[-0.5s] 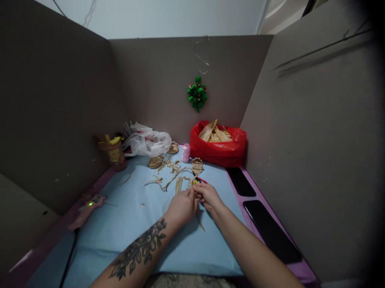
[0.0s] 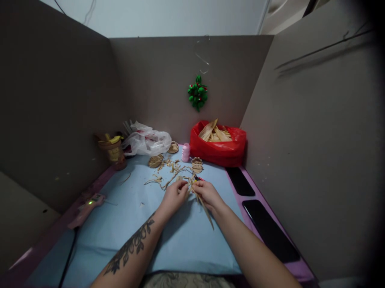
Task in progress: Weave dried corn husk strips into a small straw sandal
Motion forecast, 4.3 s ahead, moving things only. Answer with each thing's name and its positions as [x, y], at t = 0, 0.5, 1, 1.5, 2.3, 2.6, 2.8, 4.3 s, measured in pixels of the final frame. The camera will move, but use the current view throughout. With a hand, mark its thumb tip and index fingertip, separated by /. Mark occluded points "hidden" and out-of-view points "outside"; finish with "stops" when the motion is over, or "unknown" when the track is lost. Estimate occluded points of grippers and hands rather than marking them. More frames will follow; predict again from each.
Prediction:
left hand: [189, 187]/[190, 186] [190, 193]/[189, 196] [190, 186]/[187, 192] [189, 186]/[188, 191] [190, 186]/[188, 192] [190, 188]/[187, 193] [189, 187]/[186, 192] [186, 187]/[188, 187]

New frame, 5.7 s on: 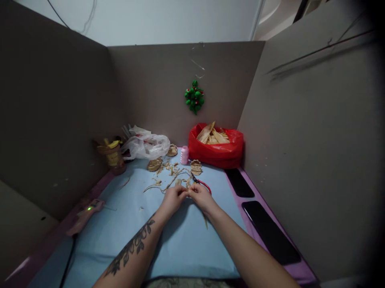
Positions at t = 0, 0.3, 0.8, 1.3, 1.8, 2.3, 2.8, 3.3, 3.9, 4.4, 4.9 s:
left hand: [188, 193]/[188, 196] [188, 191]/[187, 196] [187, 188]/[185, 192] [186, 185]/[184, 190] [186, 189]/[185, 194] [186, 190]/[187, 191] [196, 201]/[199, 195] [190, 193]/[190, 188] [190, 188]/[188, 194] stops
right hand: [188, 191]/[190, 193] [189, 190]/[191, 191] [187, 192]/[186, 193] [187, 189]/[185, 185] [186, 189]/[190, 193] [189, 189]/[193, 192] [193, 184]/[195, 190] [189, 188]/[192, 193] stops

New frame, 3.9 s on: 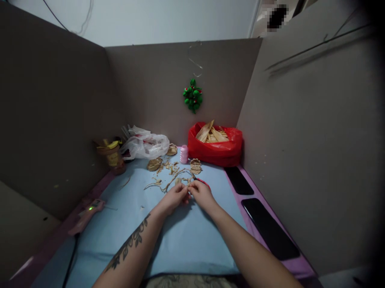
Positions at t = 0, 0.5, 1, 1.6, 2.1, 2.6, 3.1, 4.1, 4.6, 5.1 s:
twisted corn husk cord: [181, 171] [181, 172] [180, 174] [182, 174] [182, 175] [183, 175] [182, 174] [181, 173] [181, 173] [147, 175]
left hand: [189, 187]/[188, 192] [191, 189]/[188, 194] [189, 188]/[186, 194] [184, 184]/[182, 190] [187, 185]/[187, 190] [187, 187]/[188, 189] [194, 195]/[197, 191] [189, 188]/[189, 193] [186, 185]/[183, 190] [132, 166]/[133, 173]
right hand: [190, 188]/[190, 190] [189, 189]/[189, 191] [189, 187]/[191, 191] [182, 197]/[178, 200] [186, 187]/[187, 188] [190, 186]/[192, 190] [193, 184]/[193, 189] [191, 187]/[189, 190] [191, 182]/[191, 186] [188, 189]/[186, 191]

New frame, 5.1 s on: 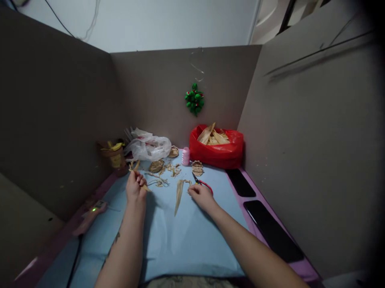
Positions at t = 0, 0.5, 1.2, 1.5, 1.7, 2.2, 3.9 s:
twisted corn husk cord: [150, 176] [153, 169] [156, 170] [155, 170] [163, 172] [173, 172] [155, 168]
short corn husk strip: [179, 195] [179, 195] [174, 201] [173, 196] [175, 194] [187, 195] [199, 186]
left hand: [135, 167]/[136, 174] [144, 168]/[144, 174] [155, 171]/[154, 177] [155, 171]/[154, 177] [165, 174]/[164, 180] [181, 183]/[181, 188] [152, 169]/[153, 173]
right hand: [190, 191]/[188, 193] [178, 188]/[182, 186] [179, 188]/[182, 187] [178, 186]/[181, 188] [180, 180]/[185, 186] [180, 186]/[185, 186] [198, 169]/[202, 170]

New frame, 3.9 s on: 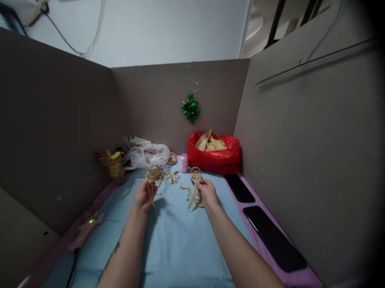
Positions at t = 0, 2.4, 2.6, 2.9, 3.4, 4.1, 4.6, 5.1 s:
twisted corn husk cord: [154, 176] hidden hidden hidden [174, 173] [169, 175] [165, 175] [164, 176]
wide dried corn husk: [203, 140] [203, 140] [204, 141] [208, 127] [193, 143] [181, 185] [183, 198] [178, 201]
right hand: [196, 176]/[200, 177] [208, 134]/[211, 136] [203, 137]/[209, 137] [211, 127]/[211, 129] [197, 135]/[200, 138] [180, 177]/[182, 179] [180, 187]/[182, 187] [179, 190]/[179, 192]

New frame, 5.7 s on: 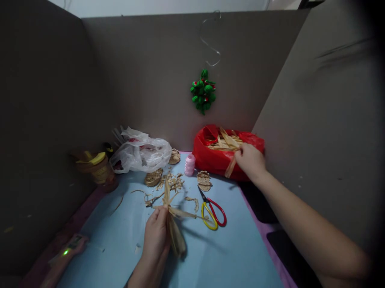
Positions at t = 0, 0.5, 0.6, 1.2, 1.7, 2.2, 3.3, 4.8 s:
twisted corn husk cord: [164, 195] [156, 198] [158, 191] [171, 196] [171, 200] [177, 205] [184, 210] [173, 211]
wide dried corn husk: [172, 222] [174, 212] [189, 177] [223, 139] stops
long narrow corn husk strip: hidden hidden hidden [209, 176] [185, 239] [190, 254] [210, 266] [189, 236]
red and yellow scissors: [209, 207] [209, 207] [209, 207] [209, 207] [209, 207] [209, 207] [209, 207] [219, 211]
left hand: [170, 204]/[170, 212] [160, 205]/[162, 199] [158, 204]/[158, 196] [180, 209]/[182, 205] [172, 204]/[181, 196] [188, 211]/[193, 206] [204, 238]/[199, 240] [181, 212]/[182, 214]
right hand: [236, 154]/[234, 155] [185, 220]/[186, 222] [198, 187]/[198, 188] [213, 173]/[214, 176] [190, 262]/[186, 267] [199, 221]/[203, 209] [211, 219]/[213, 212] [221, 225]/[218, 217]

